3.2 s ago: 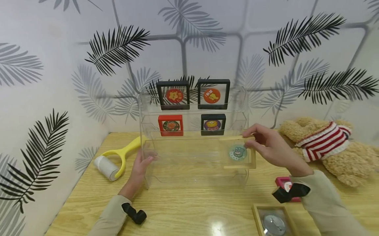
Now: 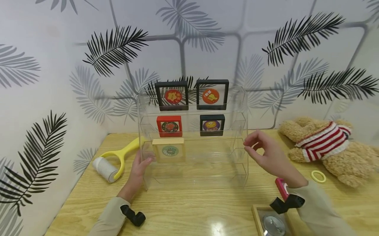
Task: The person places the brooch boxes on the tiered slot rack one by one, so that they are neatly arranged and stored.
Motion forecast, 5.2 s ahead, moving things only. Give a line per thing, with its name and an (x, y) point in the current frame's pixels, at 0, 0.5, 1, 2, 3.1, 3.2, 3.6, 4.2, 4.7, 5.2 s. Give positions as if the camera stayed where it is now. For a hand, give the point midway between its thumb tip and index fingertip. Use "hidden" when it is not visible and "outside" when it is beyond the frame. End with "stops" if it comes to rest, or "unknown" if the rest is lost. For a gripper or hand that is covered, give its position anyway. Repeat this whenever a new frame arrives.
pink brooch box with flower badge: (291, 189) (291, 189) (291, 189) (284, 171) (236, 135) (229, 136) (217, 143) (213, 151) stops
right hand: (241, 144) (260, 157) (273, 169) (276, 155) (240, 130) (233, 132) (218, 140) (213, 145) (218, 142) (238, 156)

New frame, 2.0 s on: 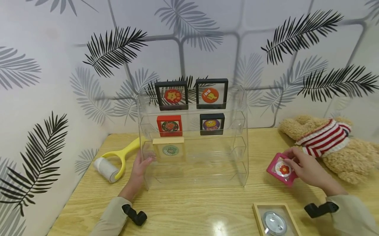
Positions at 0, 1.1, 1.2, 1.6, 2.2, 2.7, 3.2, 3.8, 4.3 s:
pink brooch box with flower badge: (284, 169) (235, 134) (229, 135) (217, 142) (213, 150) stops
right hand: (276, 154) (239, 128) (233, 130) (218, 138) (213, 144) (218, 141) (238, 155) (261, 180) (265, 197)

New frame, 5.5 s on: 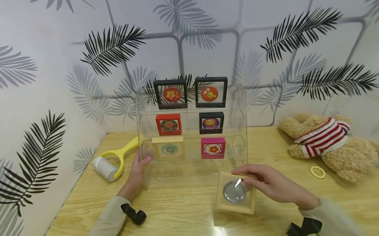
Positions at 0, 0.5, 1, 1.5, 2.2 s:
light wood-colored brooch box with silver badge: (235, 192) (207, 166) (182, 165) (171, 173) (170, 173)
right hand: (236, 172) (211, 157) (185, 159) (174, 166) (173, 167)

